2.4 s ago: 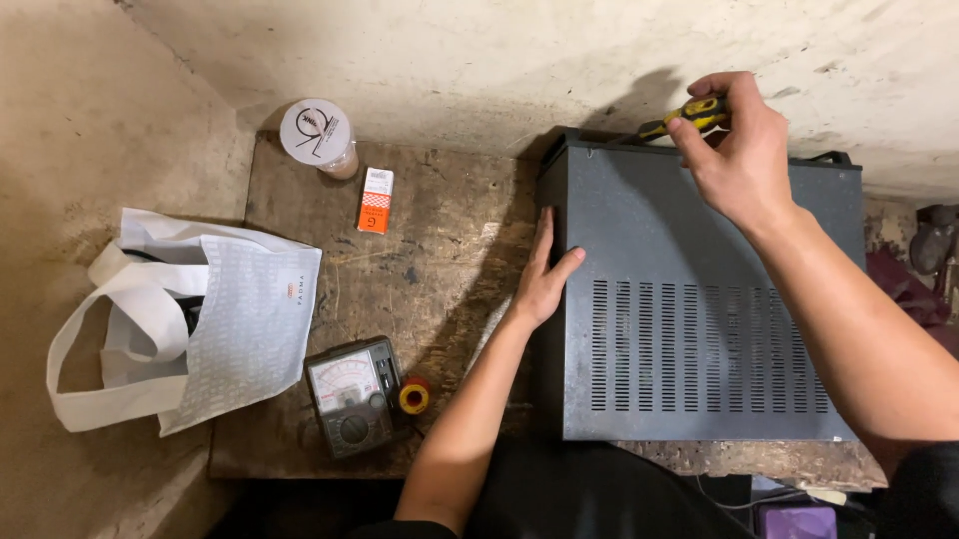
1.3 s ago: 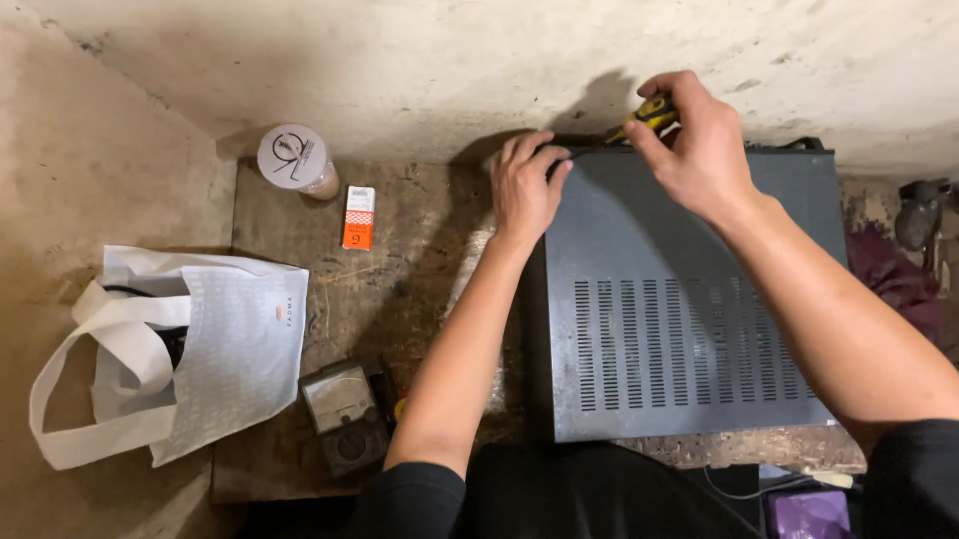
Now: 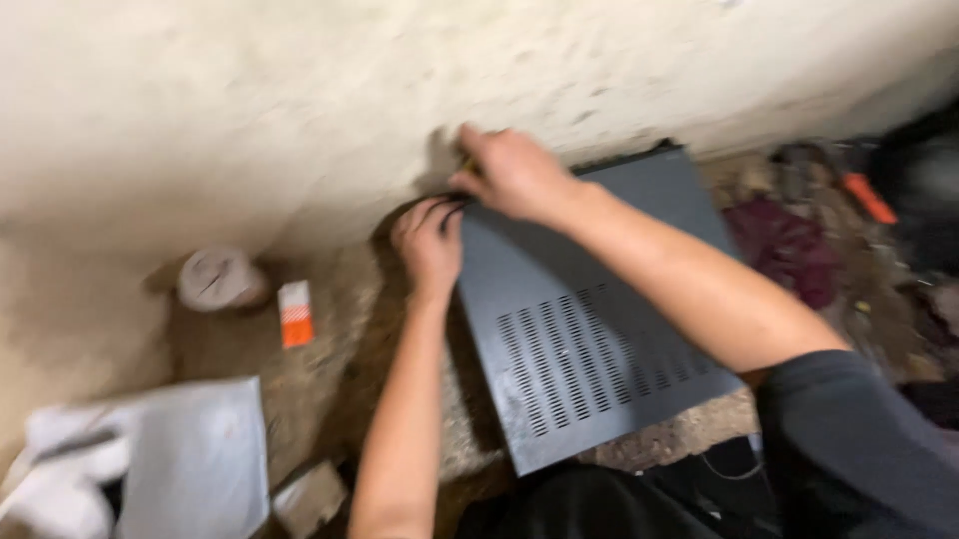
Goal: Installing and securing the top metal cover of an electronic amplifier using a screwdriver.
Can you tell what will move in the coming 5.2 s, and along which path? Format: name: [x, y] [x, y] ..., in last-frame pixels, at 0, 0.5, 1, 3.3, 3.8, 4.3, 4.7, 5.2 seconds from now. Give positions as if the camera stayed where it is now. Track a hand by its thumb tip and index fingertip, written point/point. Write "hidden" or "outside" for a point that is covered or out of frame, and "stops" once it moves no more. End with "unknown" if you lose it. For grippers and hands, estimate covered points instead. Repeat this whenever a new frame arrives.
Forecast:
yellow and black screwdriver: [469, 165] hidden hidden hidden [463, 209] [686, 486] outside outside
left hand: [460, 211]/[460, 206] [460, 217]/[455, 210] [453, 216]/[447, 202] [462, 208]/[454, 216] [389, 236]/[381, 221] [382, 327]/[377, 321] [396, 326]/[387, 323] [393, 326]/[386, 325]

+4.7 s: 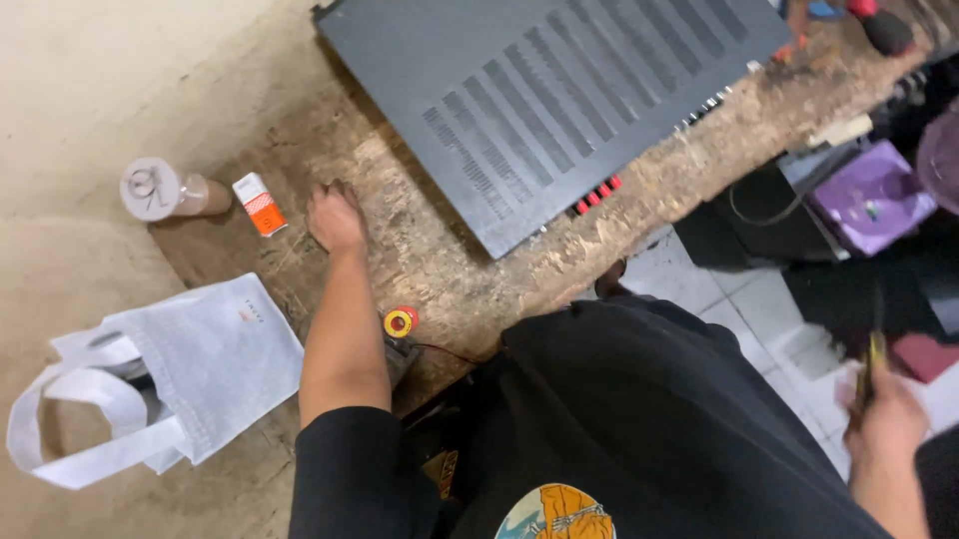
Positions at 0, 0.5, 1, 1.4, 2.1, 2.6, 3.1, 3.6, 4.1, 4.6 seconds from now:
yellow and black screwdriver: [874, 356] [789, 462] [806, 251] [908, 196] [939, 147] [856, 111] [822, 118] [820, 132] [795, 146] [787, 143]
left hand: [349, 189]/[341, 190] [342, 188]/[336, 190] [432, 193]/[433, 205] [747, 149]/[751, 149] [804, 108]/[797, 111] [743, 80]/[739, 82] [795, 98]/[793, 100] [772, 100]/[756, 113] [771, 94]/[772, 99] [770, 86]/[765, 95]
right hand: [867, 361]/[861, 370] [812, 463]/[810, 471] [816, 266]/[812, 250] [922, 211]/[914, 185] [949, 163]/[944, 138] [860, 123]/[858, 101] [843, 122]/[827, 126] [845, 118]/[820, 139] [825, 138]/[798, 162] [821, 137]/[798, 155]

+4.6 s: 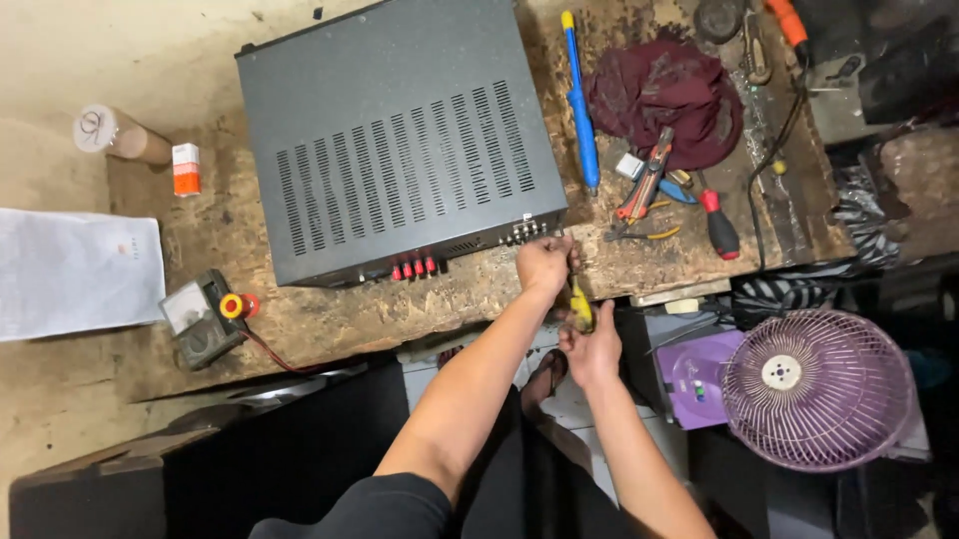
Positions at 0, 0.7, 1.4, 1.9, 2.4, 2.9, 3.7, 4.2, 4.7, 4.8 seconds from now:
yellow and black screwdriver: [577, 296] [581, 299] [576, 295] [596, 311] [404, 266] [257, 203] [331, 3] outside outside outside
left hand: [574, 244]/[575, 250] [575, 242]/[567, 250] [503, 289]/[503, 273] [243, 205]/[238, 195] [207, 168]/[202, 167] [268, 129]/[283, 126] [364, 24]/[380, 17] [366, 10]/[369, 2] stops
right hand: [604, 304]/[582, 311] [587, 310]/[590, 306] [582, 288]/[576, 309] [604, 317]/[585, 326] [399, 277]/[412, 263] [258, 230]/[262, 195] [335, 17]/outside outside outside outside

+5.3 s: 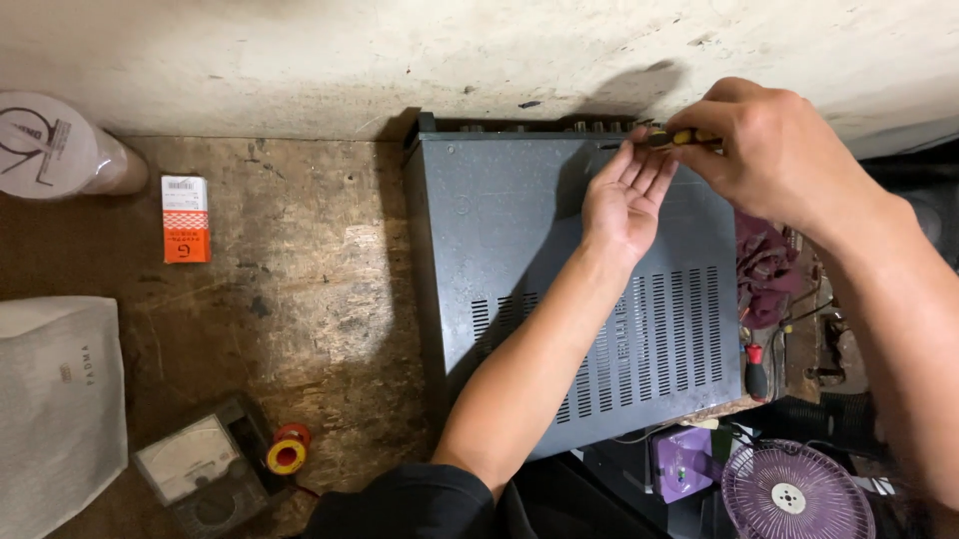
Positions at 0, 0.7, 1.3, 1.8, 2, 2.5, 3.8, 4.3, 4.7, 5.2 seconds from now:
yellow and black screwdriver: [673, 138] [662, 133] [670, 141] [674, 125] [667, 133] [702, 131] hidden [672, 124] [675, 137] [674, 389]
left hand: [627, 142]/[643, 133] [625, 132]/[641, 128] [622, 132]/[642, 131] [624, 151]/[644, 147] [655, 168]/[639, 128] [721, 155]/[704, 131] [205, 290]/[195, 286] [338, 281]/[337, 274] [313, 273]/[313, 277] [510, 269]/[514, 258]
right hand: [681, 148]/[676, 121] [671, 108]/[720, 105] [688, 130]/[726, 123] [674, 113]/[696, 91] [678, 97]/[714, 102] [703, 102]/[750, 121] unknown

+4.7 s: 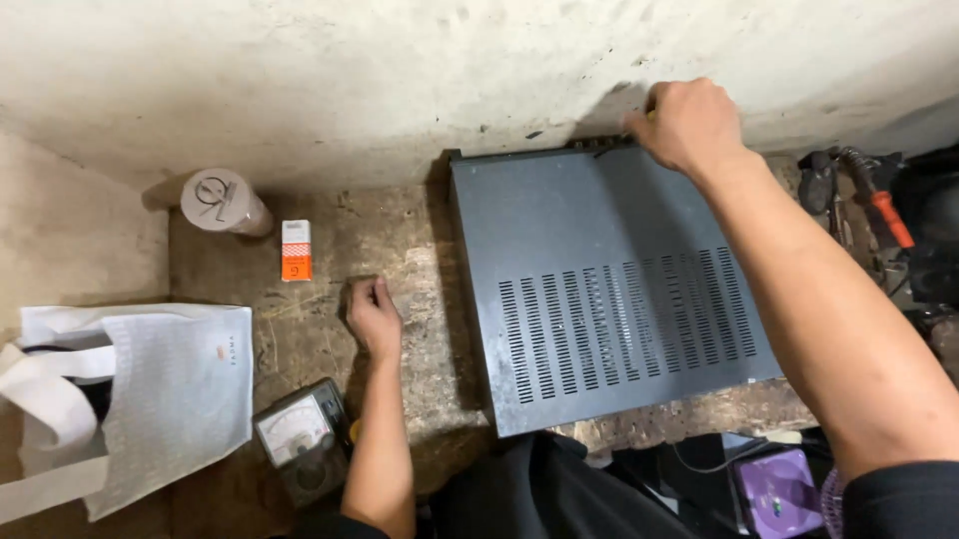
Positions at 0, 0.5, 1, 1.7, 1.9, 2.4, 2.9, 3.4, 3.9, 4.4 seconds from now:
yellow and black screwdriver: [629, 138] [636, 310] [740, 338] [822, 163] [801, 128] [781, 115] [775, 117] [775, 110] [762, 104] [763, 117]
left hand: [378, 285]/[379, 290] [509, 246]/[514, 239] [635, 254]/[644, 256] [752, 165]/[758, 161] [751, 156]/[755, 153] [743, 152]/[749, 151] [741, 153]/[747, 153] [740, 138]/[753, 139] [736, 125]/[749, 136] [733, 138]/[748, 152]
right hand: [627, 127]/[654, 116] [638, 329]/[644, 294] [745, 363]/[754, 335] [829, 177]/[844, 157] [813, 139]/[819, 114] [799, 127]/[793, 101] [797, 128]/[787, 105] [776, 104]/[798, 96] [781, 110]/[782, 84] [771, 97]/[803, 97]

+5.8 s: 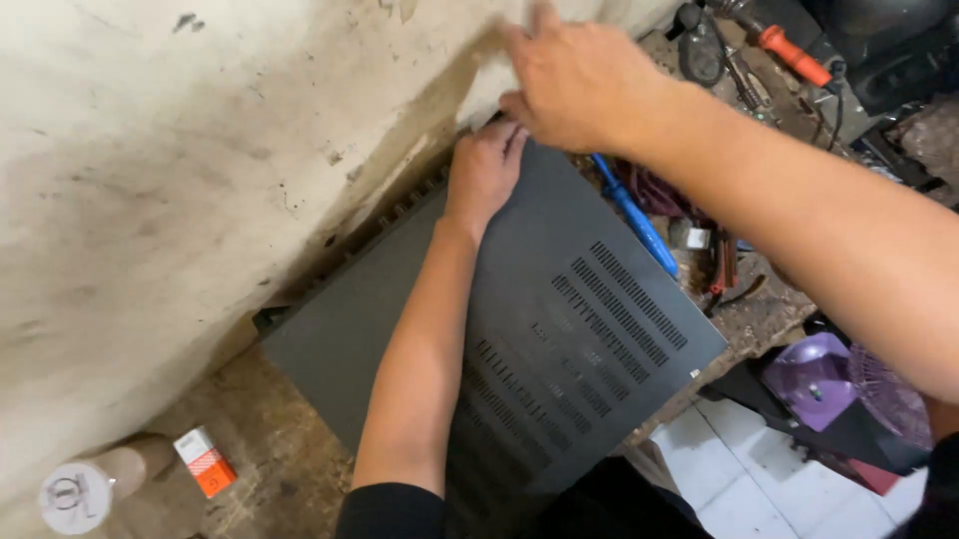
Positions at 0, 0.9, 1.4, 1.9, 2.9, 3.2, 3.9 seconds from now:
yellow and black screwdriver: hidden hidden [564, 122] [692, 131] [701, 197] [701, 197] hidden
small blue-handled brush: hidden hidden hidden [741, 249] [741, 249] [741, 249] [710, 431]
left hand: [522, 133]/[522, 139] [451, 419]/[394, 388] [444, 469]/[375, 463] [441, 487]/[410, 507] [424, 508]/[400, 506] [424, 514]/[406, 508] [424, 522]/[393, 511]
right hand: [504, 96]/[506, 28] [551, 91]/[540, 52] [564, 117]/[558, 119] [694, 120]/[690, 115] [760, 304]/[761, 281] [738, 264]/[760, 241] [725, 424]/[735, 423]

